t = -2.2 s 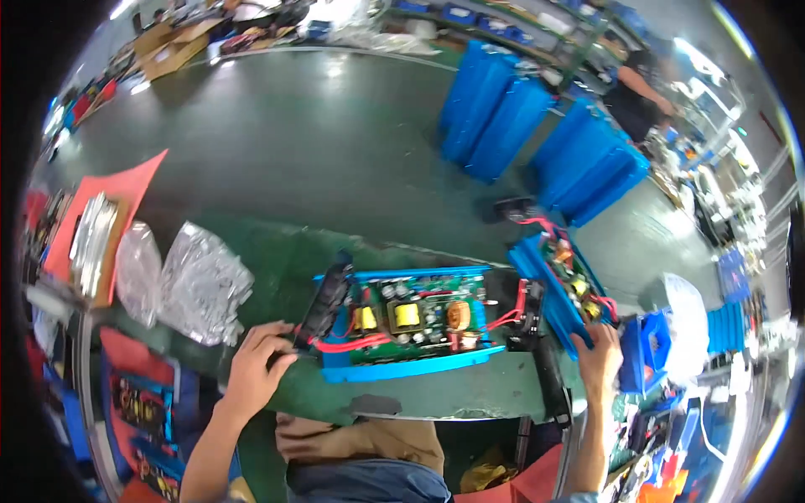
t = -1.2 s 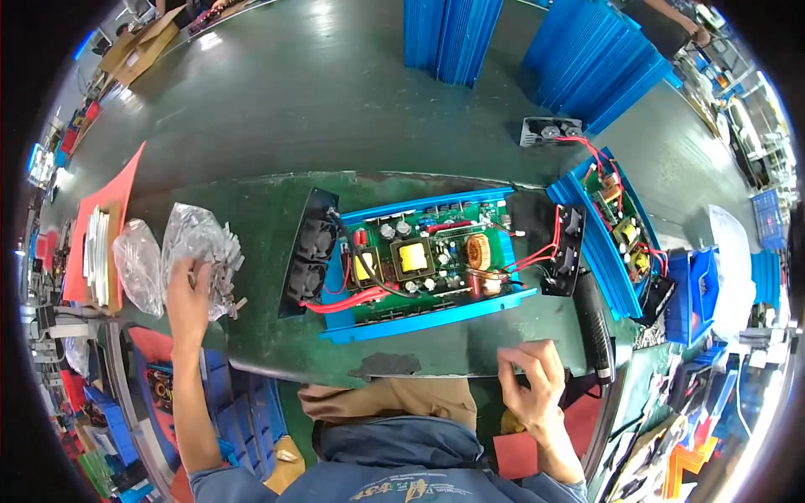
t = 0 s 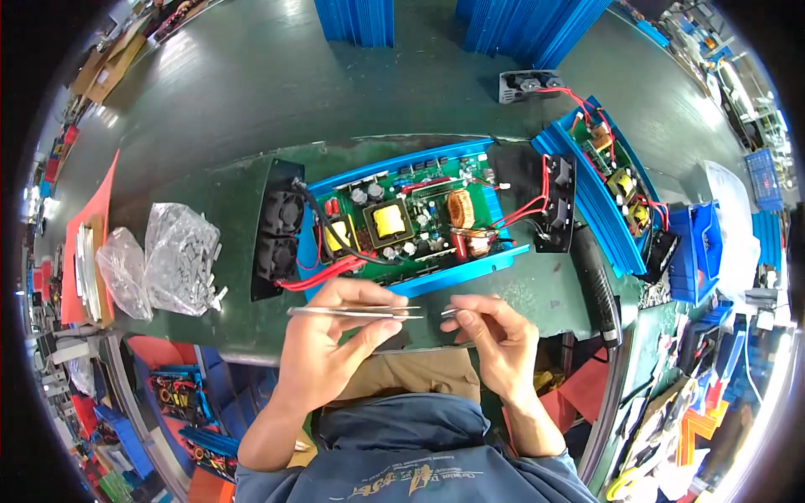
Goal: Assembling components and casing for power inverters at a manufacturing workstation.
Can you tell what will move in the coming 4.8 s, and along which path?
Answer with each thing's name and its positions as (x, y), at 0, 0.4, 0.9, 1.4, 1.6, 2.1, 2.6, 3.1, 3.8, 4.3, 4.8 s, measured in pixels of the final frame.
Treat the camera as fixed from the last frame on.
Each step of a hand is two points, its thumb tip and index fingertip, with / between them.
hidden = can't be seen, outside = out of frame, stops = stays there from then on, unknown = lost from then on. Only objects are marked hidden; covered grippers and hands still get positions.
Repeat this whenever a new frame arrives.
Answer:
black electric screwdriver: (595, 279) (595, 279) (591, 278) (499, 365) (416, 370) (411, 363) (431, 375) (445, 385) (435, 382) (441, 387) (452, 381)
metal tweezers: (355, 312) (376, 308) (321, 296) (337, 283) (331, 270) (328, 267) (361, 284) (362, 299) (388, 323) (398, 336) (381, 333)
small metal clamp bar: (449, 312) (443, 320) (378, 283) (389, 274) (388, 265) (377, 267) (398, 274) (397, 272) (396, 277) hidden hidden
left hand: (382, 320)/(382, 300) (388, 323)/(390, 305) (332, 298)/(328, 290) (346, 283)/(345, 275) (345, 274)/(343, 264) (348, 271)/(343, 258) (368, 289)/(365, 278) (374, 301)/(371, 281) (372, 323)/(378, 284) (370, 318)/(371, 293) (357, 310)/(364, 281)
right hand: (456, 316)/(449, 302) (449, 324)/(444, 305) (593, 312)/(616, 289) (463, 417)/(475, 389) (418, 419)/(433, 387) (439, 392)/(425, 385) (465, 387)/(418, 398) (480, 388)/(419, 417) (431, 422)/(422, 411) (463, 403)/(426, 408) (481, 388)/(433, 400)

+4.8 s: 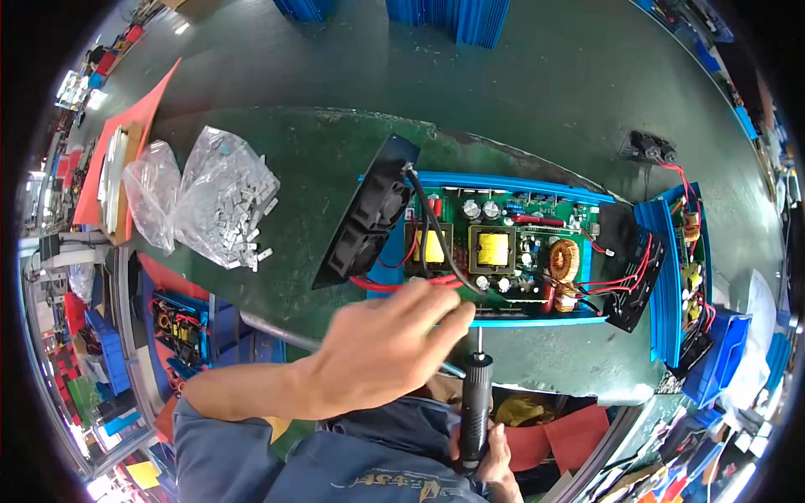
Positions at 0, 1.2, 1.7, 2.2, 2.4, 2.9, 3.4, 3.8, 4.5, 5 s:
black end panel with two fans: (369, 214) (393, 215) (479, 203) (434, 198) (530, 245) (436, 196) stops
black electric screwdriver: (475, 407) (533, 415) (515, 405) (506, 399) (505, 393) (499, 394) (480, 400) (432, 380) (420, 384) (418, 380)
metal tweezers: (450, 368) hidden (435, 163) (398, 166) (515, 178) (297, 243) (312, 239) stops
small metal clamp bar: hidden hidden hidden hidden hidden hidden hidden hidden (356, 276) (389, 272)
left hand: (428, 332)/(449, 307) (359, 260)/(371, 228) (457, 210)/(424, 205) (435, 197)/(416, 196) (509, 250)/(491, 206) (310, 250)/(304, 236) (244, 211)/(238, 202) (243, 221)/(246, 213) (363, 261)/(361, 254) (372, 274)/(379, 259)
right hand: (502, 425)/(448, 417) (518, 438)/(510, 416) (499, 434)/(496, 403) (492, 428)/(491, 397) (491, 425)/(489, 393) (486, 422)/(483, 393) (466, 425)/(467, 402) (428, 425)/(441, 398) (437, 423)/(431, 399) (439, 417)/(429, 400)

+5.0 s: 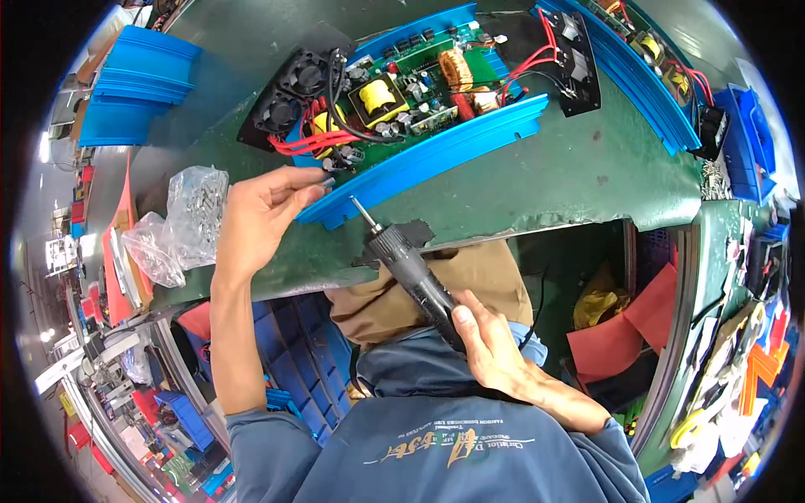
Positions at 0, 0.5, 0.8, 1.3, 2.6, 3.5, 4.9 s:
open blue inverter chassis with circuit board: (409, 111) (409, 111) (409, 111) (409, 111) (409, 111) (400, 111) (462, 118)
black end panel with two fans: (294, 91) (294, 91) (294, 91) (294, 91) (294, 91) (278, 162) (565, 185)
black electric screwdriver: (415, 279) (419, 293) (429, 299) (427, 300) (527, 281) (554, 270) (614, 101)
small metal clamp bar: (327, 182) (343, 186) (352, 187) (362, 190) hidden hidden hidden
left hand: (310, 189)/(314, 177) (329, 193)/(329, 190) (336, 197)/(338, 189) (340, 215)/(346, 196) (270, 41)/(288, 47) (381, 33)/(341, 53) (363, 163)/(340, 125)
right hand: (451, 309)/(444, 300) (458, 305)/(430, 327) (473, 309)/(432, 335) (479, 312)/(427, 339) (551, 317)/(515, 299) (574, 293)/(531, 274) (587, 213)/(601, 176)

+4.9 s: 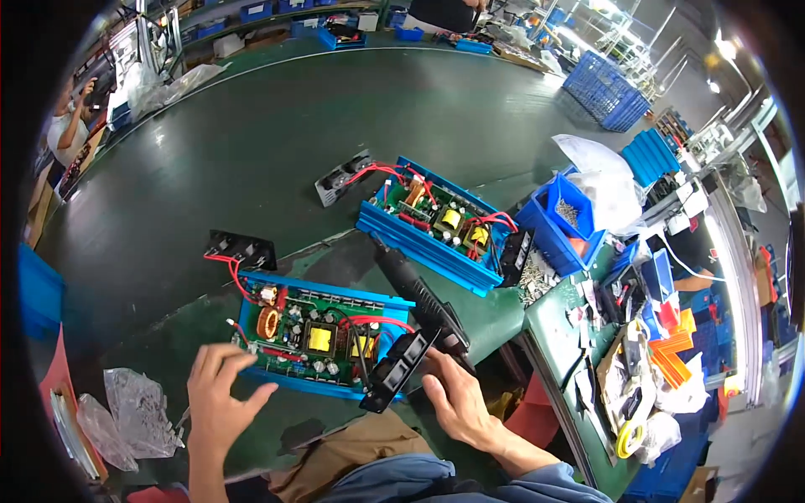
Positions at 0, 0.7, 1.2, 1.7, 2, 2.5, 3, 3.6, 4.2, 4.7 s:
open blue inverter chassis with circuit board: (322, 337) (318, 343) (306, 346) (299, 343) stops
black end panel with two fans: (400, 368) (392, 284) (377, 287) (367, 277) stops
metal tweezers: (184, 419) (184, 419) (184, 419) (203, 401) (202, 411) (149, 419) (148, 413) (291, 427) (289, 398) (281, 394)
small metal clamp bar: hidden hidden hidden hidden hidden hidden hidden (336, 400) (350, 388) (317, 380)
left hand: (266, 387)/(246, 365) (311, 411)/(280, 415) (280, 423)/(255, 417) (204, 430)/(191, 412) (199, 431)/(190, 423) (158, 425)/(146, 416) (153, 419)/(146, 417) (305, 418)/(308, 410) (301, 404)/(299, 387) (302, 396)/(294, 387)
right hand: (423, 378)/(427, 347) (398, 314)/(396, 249) (397, 306)/(401, 269) (392, 365)/(386, 350) (396, 366)/(387, 352) (405, 343)/(393, 333) (407, 375)/(400, 366) (341, 406)/(339, 400) (362, 390)/(353, 379) (425, 345)/(425, 328)

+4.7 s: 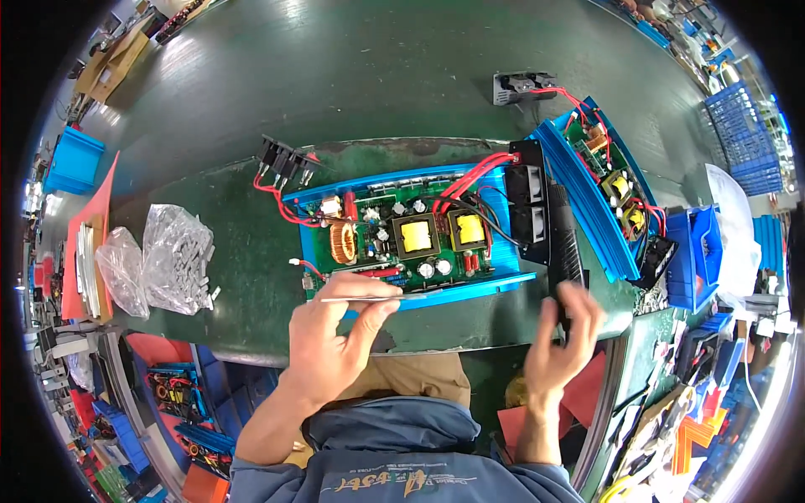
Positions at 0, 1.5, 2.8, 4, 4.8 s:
black electric screwdriver: (566, 258) (465, 383) (460, 388) (462, 389) (490, 364)
metal tweezers: (371, 298) (418, 296) (469, 320) (446, 335) (314, 294)
small metal clamp bar: (419, 296) (453, 279) hidden hidden hidden
left hand: (390, 307)/(386, 293) (421, 299)/(422, 285) (466, 314)/(477, 288) (420, 322)/(432, 293) (354, 301)/(341, 287)
right hand: (541, 306)/(554, 289) (485, 415)/(464, 392) (452, 431)/(436, 408) (493, 400)/(436, 399) (511, 389)/(485, 373)

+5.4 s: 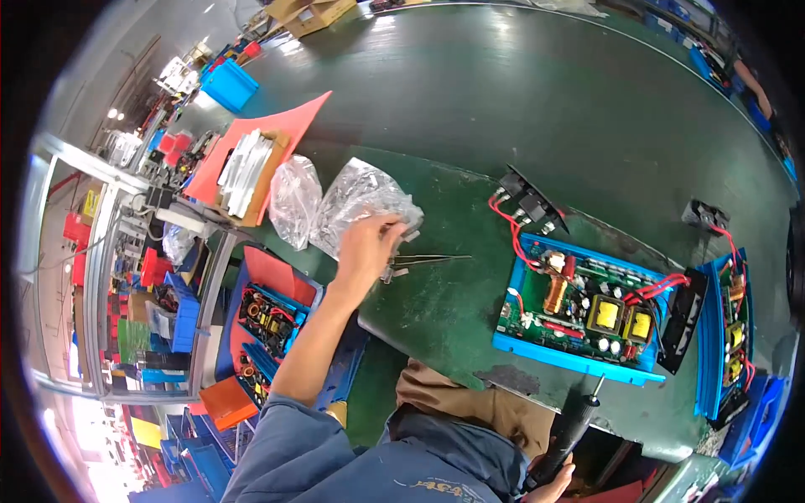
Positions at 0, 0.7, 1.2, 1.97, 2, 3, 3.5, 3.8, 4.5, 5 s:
black electric screwdriver: (565, 438) (536, 432) (532, 421) (527, 437) (527, 439) (530, 419) (533, 416) (530, 425) (543, 441) (541, 447)
small metal clamp bar: hidden (564, 314) (581, 332) (577, 355) (578, 355) (574, 329) (576, 330) (579, 332) (587, 350) (591, 353)
left hand: (400, 228)/(393, 220) (556, 315)/(553, 307) (571, 332)/(581, 323) (563, 352)/(570, 343) (564, 350)/(571, 342) (566, 324)/(577, 322) (570, 324)/(579, 322) (571, 327)/(579, 323) (570, 353)/(574, 343) (559, 360)/(573, 357)
right hand: (571, 463)/(553, 444) (547, 465)/(528, 443) (533, 458)/(533, 436) (550, 459)/(508, 447) (550, 459)/(510, 446) (542, 451)/(523, 432) (541, 452)/(527, 432) (556, 444)/(509, 438) (571, 455)/(509, 445) (574, 460)/(507, 452)

